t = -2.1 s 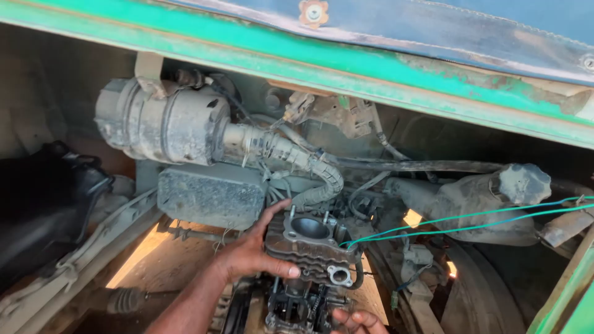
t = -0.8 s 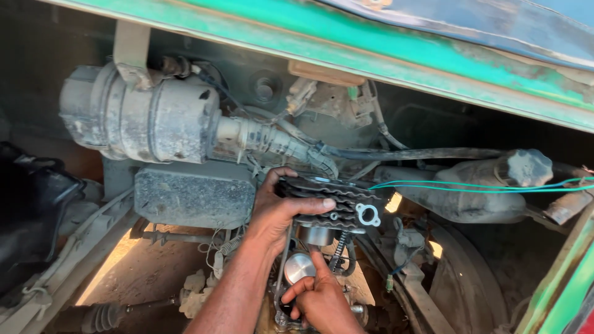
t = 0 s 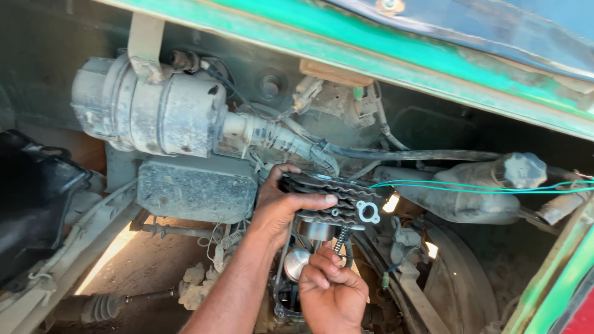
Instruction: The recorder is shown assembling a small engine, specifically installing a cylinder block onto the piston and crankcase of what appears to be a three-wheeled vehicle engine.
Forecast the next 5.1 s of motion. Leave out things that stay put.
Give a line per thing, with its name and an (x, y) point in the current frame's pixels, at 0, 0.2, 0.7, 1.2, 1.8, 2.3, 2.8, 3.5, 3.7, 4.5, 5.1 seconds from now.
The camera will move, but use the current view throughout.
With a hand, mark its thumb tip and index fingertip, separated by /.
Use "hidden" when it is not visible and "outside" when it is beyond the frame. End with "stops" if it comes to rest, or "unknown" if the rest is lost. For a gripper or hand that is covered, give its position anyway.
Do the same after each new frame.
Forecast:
finned metal cylinder block: (329, 204) (331, 205) (332, 206) (333, 208) (335, 207) (334, 208) (324, 205) (319, 207) (314, 213) (316, 213) (316, 222)
silver piston: (296, 264) (296, 264) (296, 264) (296, 264) (296, 264) (296, 264) (296, 264) (310, 254) (307, 255) (311, 257) (311, 261)
left hand: (328, 203)/(302, 171) (329, 205)/(303, 173) (331, 206)/(305, 172) (333, 208)/(305, 173) (336, 209)/(308, 173) (336, 209)/(307, 174) (332, 220)/(307, 179) (311, 281)/(288, 213) (312, 280)/(299, 223) (310, 281)/(294, 220) (311, 281)/(299, 232)
right hand: (338, 272)/(333, 244) (307, 277)/(310, 236) (336, 288)/(334, 245) (322, 296)/(332, 246) (310, 299)/(308, 244) (300, 304)/(288, 251) (335, 244)/(333, 144) (333, 237)/(305, 157) (327, 245)/(296, 163) (328, 245)/(294, 169) (331, 255)/(295, 182)

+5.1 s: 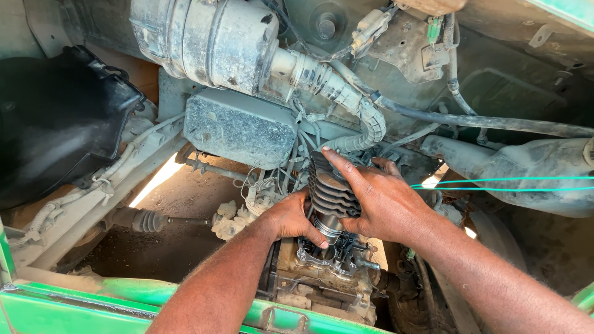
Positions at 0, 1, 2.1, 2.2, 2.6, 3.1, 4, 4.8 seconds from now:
finned metal cylinder block: (340, 189) (351, 203) (354, 199) stops
right hand: (349, 227)/(326, 142) (356, 283)/(340, 261) (287, 287)/(314, 303) (283, 284)/(311, 300) (279, 277)/(311, 294) (278, 279)/(310, 293) (346, 241)/(362, 263) (342, 239)/(358, 260)

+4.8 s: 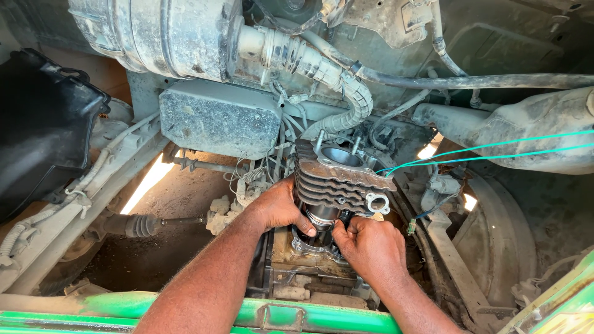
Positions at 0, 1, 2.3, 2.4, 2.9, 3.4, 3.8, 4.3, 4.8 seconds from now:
finned metal cylinder block: (341, 181) (317, 177) (319, 181) (320, 182) (335, 183) (336, 178) (347, 182) (366, 190) (362, 190)
silver piston: (320, 218) (315, 213) (318, 217) (318, 218) (323, 218) (329, 214) (338, 219) (344, 226) (337, 224)
left hand: (311, 235)/(312, 188) (313, 232)/(308, 187) (313, 236)/(309, 206) (313, 236)/(309, 206) (313, 229)/(318, 200) (310, 206)/(319, 196) (321, 170)/(322, 165) (421, 208)/(406, 146) (409, 221)/(421, 162)
right hand: (336, 225)/(354, 244) (329, 210)/(299, 140) (330, 215)/(301, 144) (331, 218)/(303, 145) (334, 228)/(324, 226) (348, 223)/(331, 215) (353, 228)/(345, 214) (358, 227)/(348, 218) (347, 223)/(344, 219)

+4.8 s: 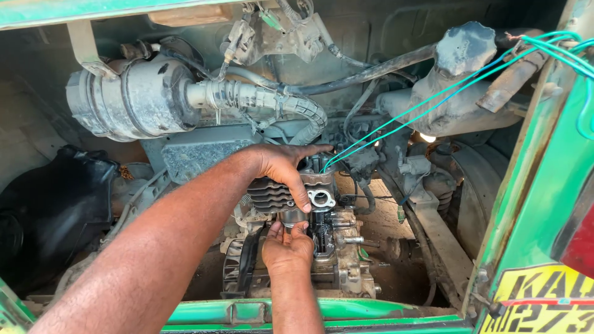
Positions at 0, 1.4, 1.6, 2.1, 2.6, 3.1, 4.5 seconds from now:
finned metal cylinder block: (290, 191) (286, 193) (285, 193) (284, 193) (283, 188) (284, 197) (268, 184)
silver piston: (294, 227) (290, 229) (290, 228) (286, 230) (288, 225) (286, 235) (264, 224)
left hand: (299, 212)/(327, 148) (288, 211)/(327, 150) (288, 211)/(325, 158) (284, 209)/(324, 156) (287, 205)/(326, 157) (215, 161)/(215, 171) (208, 176)/(254, 184)
right hand: (304, 223)/(301, 220) (300, 223)/(293, 221) (298, 223)/(295, 221) (297, 231)/(291, 224) (289, 224)/(294, 217) (302, 233)/(291, 230) (282, 158)/(281, 146)

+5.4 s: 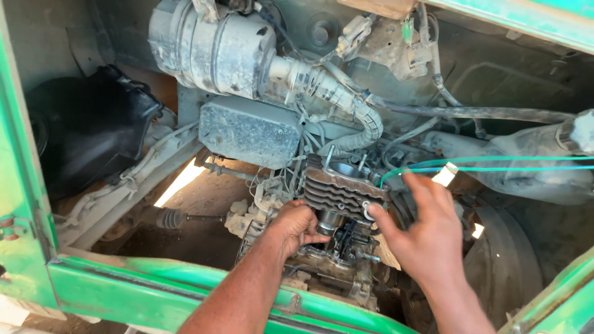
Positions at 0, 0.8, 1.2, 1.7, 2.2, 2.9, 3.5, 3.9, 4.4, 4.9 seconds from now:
left hand: (317, 226)/(322, 207) (332, 228)/(322, 204) (330, 227)/(321, 207) (331, 223)/(320, 211) (329, 221)/(320, 210) (329, 219)/(314, 205) (318, 219)/(321, 213) (329, 235)/(325, 220) (331, 235)/(329, 218) (332, 235)/(330, 220)
right hand: (378, 207)/(413, 178) (355, 224)/(337, 161) (353, 229)/(330, 164) (352, 220)/(331, 161) (350, 223)/(327, 158) (348, 220)/(329, 159) (350, 224)/(327, 159) (350, 224)/(326, 161) stops

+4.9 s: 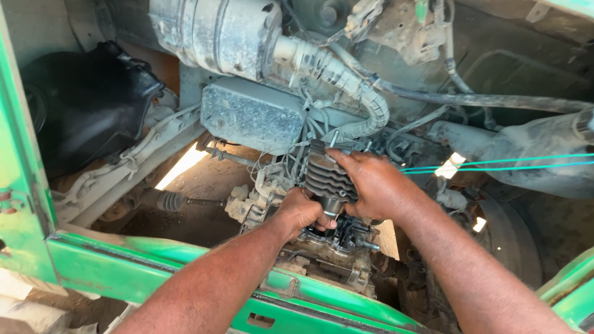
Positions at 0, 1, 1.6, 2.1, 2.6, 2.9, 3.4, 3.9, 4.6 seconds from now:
finned metal cylinder block: (335, 176) (334, 180) (332, 181) (332, 180) (332, 178) (339, 186) (331, 187) (327, 185) (336, 183)
left hand: (332, 222)/(331, 208) (329, 221)/(327, 206) (331, 221)/(327, 204) (322, 218)/(322, 203) (306, 170)/(322, 195) (304, 141)/(324, 188) (306, 137)/(311, 184) (304, 139)/(321, 181) (313, 99)/(311, 144)
right hand: (348, 211)/(326, 145) (346, 210)/(323, 153) (344, 215)/(322, 149) (348, 215)/(327, 153) (341, 221)/(340, 153) (410, 197)/(397, 209) (386, 185)/(344, 197) (379, 171)/(335, 182) (419, 227)/(399, 247)

